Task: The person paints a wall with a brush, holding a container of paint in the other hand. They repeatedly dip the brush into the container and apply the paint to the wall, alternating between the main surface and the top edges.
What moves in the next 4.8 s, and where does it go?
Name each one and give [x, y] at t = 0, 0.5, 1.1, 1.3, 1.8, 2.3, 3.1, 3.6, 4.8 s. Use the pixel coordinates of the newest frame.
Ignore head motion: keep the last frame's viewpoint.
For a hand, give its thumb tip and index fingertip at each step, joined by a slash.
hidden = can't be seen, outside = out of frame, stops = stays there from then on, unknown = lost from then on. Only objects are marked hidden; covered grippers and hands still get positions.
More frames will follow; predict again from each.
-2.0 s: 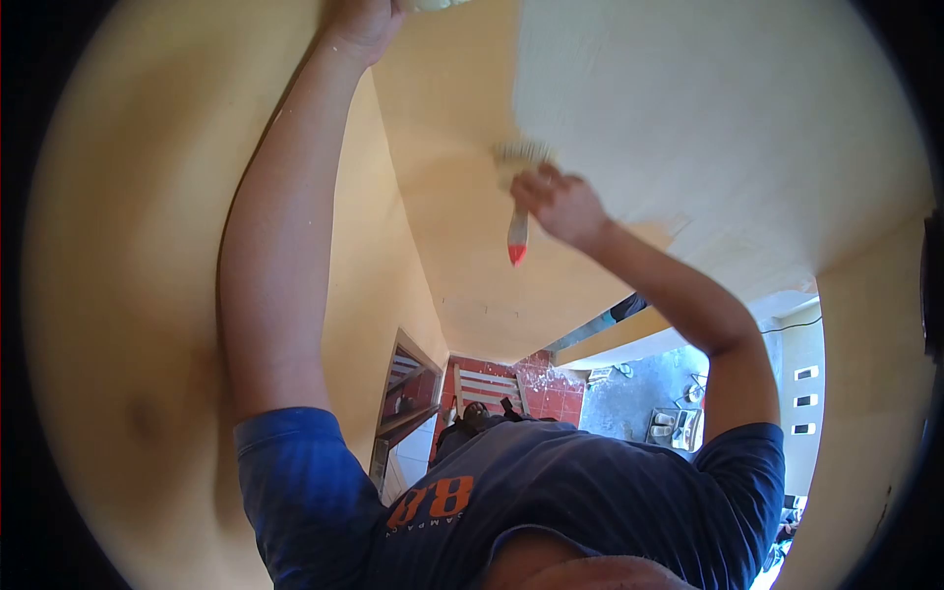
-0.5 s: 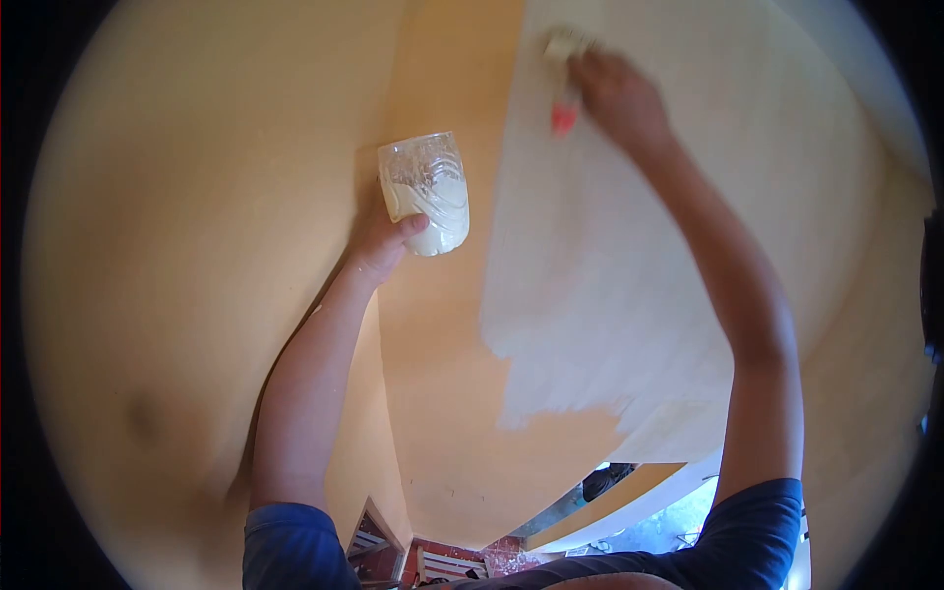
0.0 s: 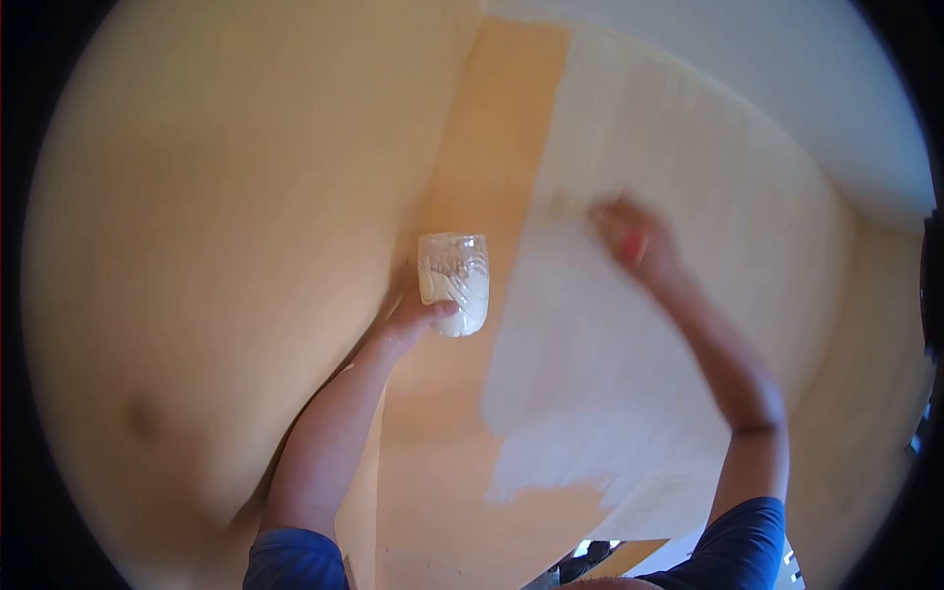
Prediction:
paintbrush with red-tipped handle: [608, 224] [574, 135] [506, 529] [499, 547] [483, 541] [480, 537] [453, 518] [459, 558] [489, 445]
clear plastic paint container: [454, 283] [454, 283] [447, 299] [445, 299] [430, 311] hidden hidden hidden hidden
left hand: [457, 310]/[457, 263] [458, 307]/[456, 266] [438, 290]/[436, 263] [439, 289]/[437, 261] [439, 284]/[434, 257] [419, 270]/[456, 268] [442, 295]/[454, 262] [413, 266]/[449, 270] [464, 314]/[461, 271]
right hand: [600, 238]/[591, 218] [585, 148]/[579, 134] [513, 526]/[515, 519] [506, 545]/[506, 541] [484, 536]/[486, 535] [476, 530]/[476, 528] [444, 531]/[450, 516] [457, 564]/[455, 558] [476, 463]/[491, 455]

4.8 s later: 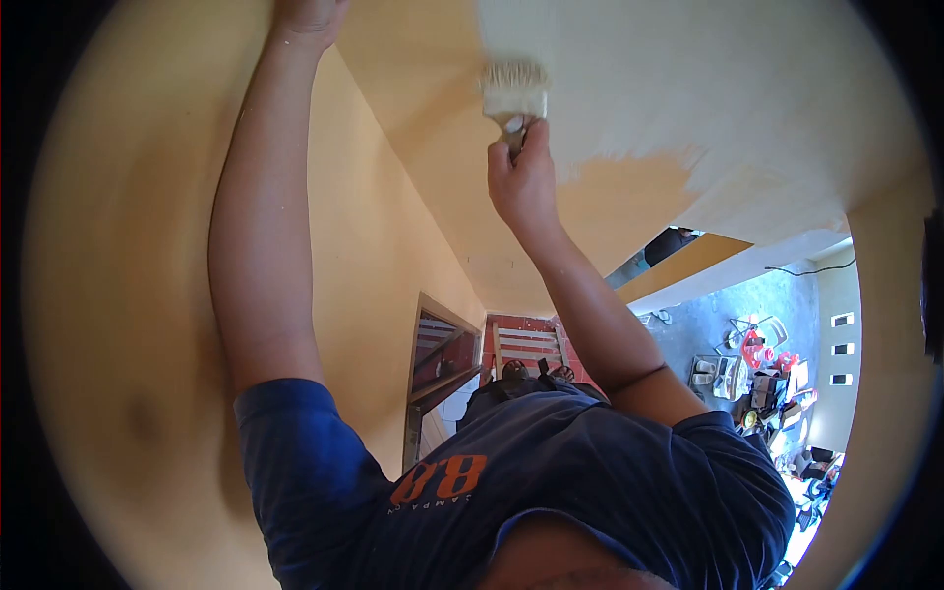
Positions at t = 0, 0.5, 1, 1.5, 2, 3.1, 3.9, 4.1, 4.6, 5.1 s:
paintbrush with red-tipped handle: [515, 115] [528, 114] [505, 164] [507, 150] [505, 122] hidden outside outside hidden hidden
right hand: [503, 145]/[523, 128] [512, 132]/[525, 122] [494, 189]/[512, 170] [494, 169]/[510, 147] [489, 153]/[509, 132] unknown

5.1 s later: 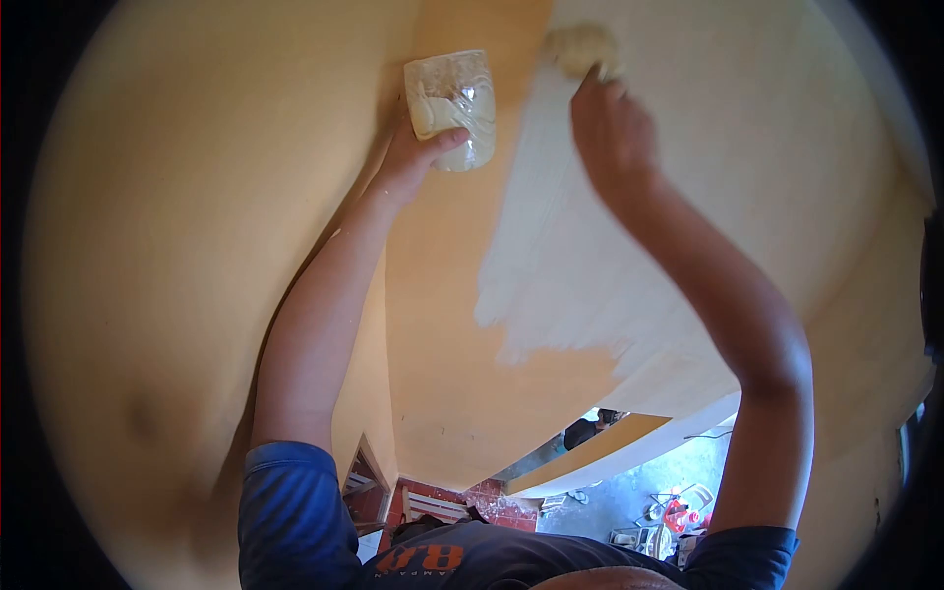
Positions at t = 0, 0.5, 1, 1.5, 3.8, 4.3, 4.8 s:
paintbrush with red-tipped handle: [593, 66] [524, 247] [477, 360] [477, 376] hidden hidden [485, 338]
clear plastic paint container: [451, 111] [449, 107] [446, 133] [422, 151] hidden hidden hidden
left hand: [467, 133]/[456, 98] [459, 128]/[453, 101] [442, 119]/[436, 93] [432, 114]/[437, 93] unknown
right hand: [598, 104]/[605, 89] [592, 90]/[588, 86] [485, 381]/[489, 370] [472, 385]/[469, 385] unknown

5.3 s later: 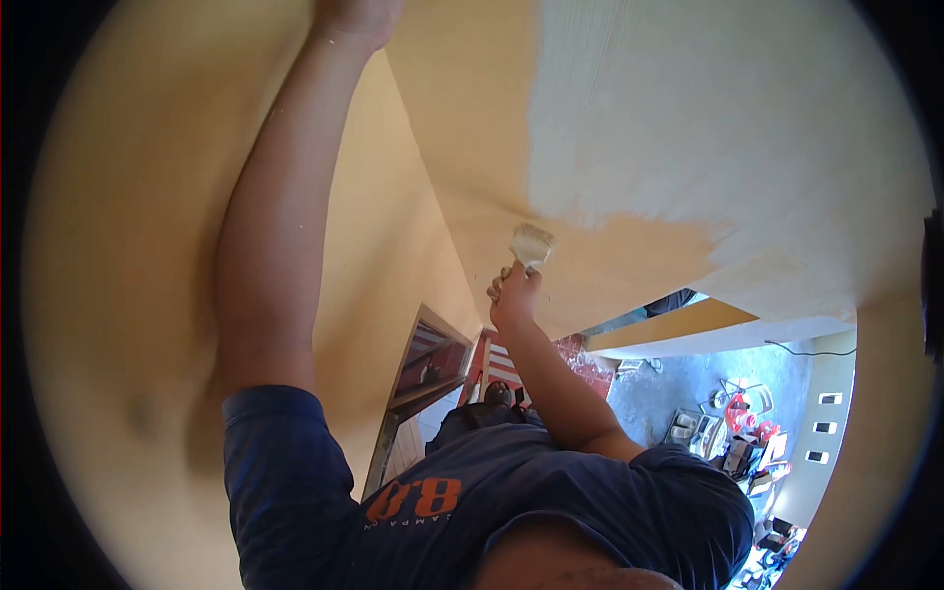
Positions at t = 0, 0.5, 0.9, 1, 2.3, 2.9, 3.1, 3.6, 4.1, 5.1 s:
paintbrush with red-tipped handle: [528, 257] [553, 184] [572, 198] [587, 165] [784, 171] hidden hidden hidden hidden [559, 229]
right hand: [514, 254]/[519, 258] [545, 209]/[551, 214] [561, 216]/[563, 220] [578, 190]/[581, 193] [775, 199]/[778, 139] unknown

